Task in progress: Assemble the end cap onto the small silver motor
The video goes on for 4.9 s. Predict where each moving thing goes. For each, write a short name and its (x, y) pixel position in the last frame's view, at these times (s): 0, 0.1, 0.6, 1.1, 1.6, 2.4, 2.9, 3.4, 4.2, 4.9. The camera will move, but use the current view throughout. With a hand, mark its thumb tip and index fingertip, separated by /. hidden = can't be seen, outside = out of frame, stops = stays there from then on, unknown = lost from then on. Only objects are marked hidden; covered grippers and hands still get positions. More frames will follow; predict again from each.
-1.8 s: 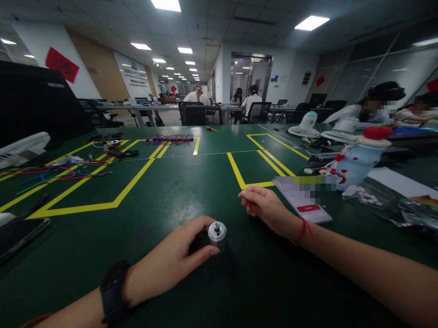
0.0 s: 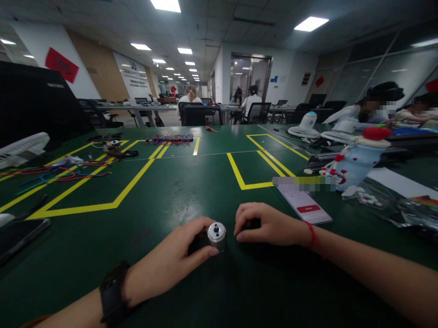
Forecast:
small dark metal end cap: (236, 237) (229, 216) (215, 227) (217, 229) (217, 229) (230, 226) (239, 238) (234, 238) (217, 229) (214, 221)
right hand: (240, 240)/(236, 235) (232, 224)/(230, 222) (219, 232)/(215, 230) (241, 205)/(251, 215) (235, 226)/(244, 229) (235, 230)/(231, 228) (247, 204)/(241, 203) (241, 241)/(235, 236) (243, 222)/(236, 216) (221, 226)/(215, 221)

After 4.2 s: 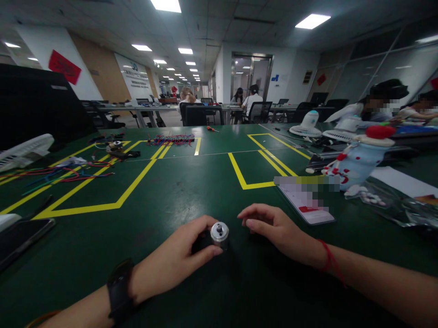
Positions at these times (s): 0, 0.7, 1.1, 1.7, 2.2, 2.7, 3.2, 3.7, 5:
small dark metal end cap: (220, 229) (217, 221) (238, 235) (242, 239) (233, 222) (225, 231) (225, 234) (222, 231) (243, 239)
left hand: (220, 248)/(224, 235) (219, 249)/(223, 236) (219, 248)/(223, 235) (219, 248)/(224, 234) (222, 250)/(227, 236) (228, 253)/(237, 232) (227, 252)/(238, 232) (220, 250)/(231, 230) (222, 249)/(233, 228)
right hand: (245, 222)/(238, 215) (223, 226)/(217, 221) (241, 233)/(239, 234) (250, 213)/(246, 218) (238, 228)/(234, 225) (233, 232)/(223, 229) (233, 237)/(219, 231) (257, 196)/(247, 201) (247, 239)/(243, 239)

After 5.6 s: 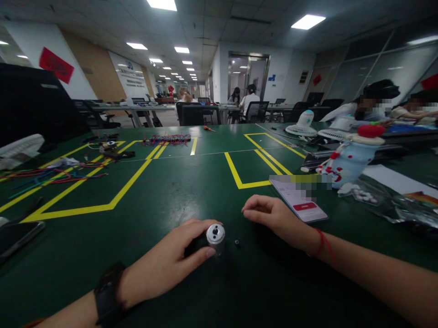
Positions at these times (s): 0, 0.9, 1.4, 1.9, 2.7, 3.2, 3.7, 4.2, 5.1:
small dark metal end cap: (237, 242) (219, 228) (218, 230) (217, 230) (217, 230) (234, 233) (237, 243) (235, 244) (217, 231)
left hand: (213, 248)/(224, 227) (218, 251)/(223, 241) (219, 250)/(228, 233) (215, 249)/(224, 227) stops
right hand: (245, 216)/(243, 213) (224, 231)/(218, 226) (223, 234)/(216, 230) (250, 200)/(247, 207) (227, 220)/(225, 220) (237, 236)/(233, 232) (253, 200)/(248, 204) (240, 244)/(235, 238) (245, 200)/(241, 207)

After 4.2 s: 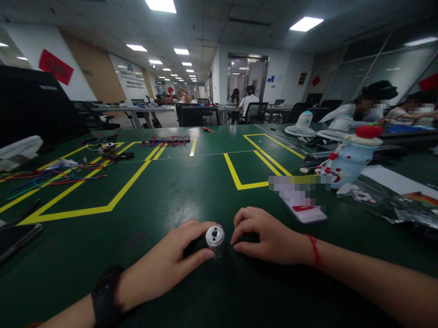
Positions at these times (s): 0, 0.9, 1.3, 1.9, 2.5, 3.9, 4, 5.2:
small dark metal end cap: (233, 246) (216, 233) (216, 233) (234, 241) (234, 246) stops
right hand: (238, 246)/(233, 240) (244, 201)/(240, 208) (230, 219)/(228, 217) (240, 246)/(234, 242) (246, 218)/(242, 220) (245, 234)/(243, 232) (244, 234)/(241, 232) (240, 245)/(232, 240)

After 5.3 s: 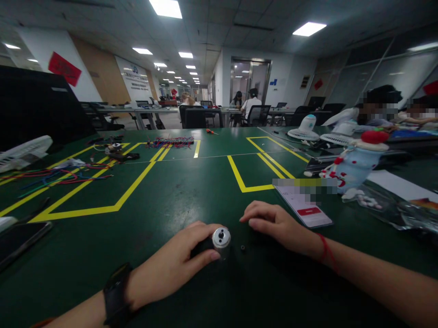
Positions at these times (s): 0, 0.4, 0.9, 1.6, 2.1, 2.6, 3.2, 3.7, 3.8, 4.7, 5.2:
small dark metal end cap: (243, 248) (243, 248) (220, 235) (223, 235) (223, 235) (221, 235) (243, 249) (243, 249) (242, 249) (223, 235) (223, 235)
right hand: (251, 224)/(243, 224) (255, 210)/(250, 215) (226, 238)/(219, 235) (235, 232)/(225, 227) (248, 205)/(246, 213) (224, 238)/(219, 234) (248, 254)/(241, 244) (247, 248)/(243, 239) (246, 255)/(242, 246) (263, 190)/(254, 203) (236, 236)/(232, 229)

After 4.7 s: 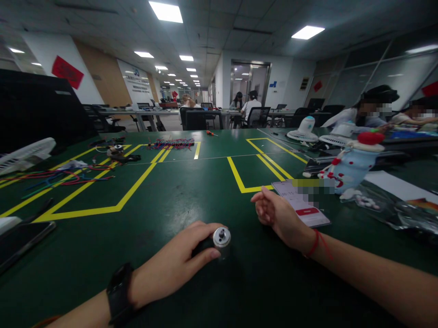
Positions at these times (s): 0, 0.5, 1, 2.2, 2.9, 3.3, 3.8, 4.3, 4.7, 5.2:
small dark metal end cap: (222, 234) (222, 234) (239, 241) (226, 225) (220, 235) (220, 235) (230, 224) (240, 249) (240, 249) (221, 232)
right hand: (261, 190)/(252, 203) (234, 234)/(230, 228) (242, 242)/(238, 238) (231, 231)/(226, 225) (249, 204)/(245, 215) (241, 222)/(239, 228) (234, 228)/(231, 226) (244, 231)/(240, 230) (245, 249)/(241, 243) (227, 237)/(220, 233)

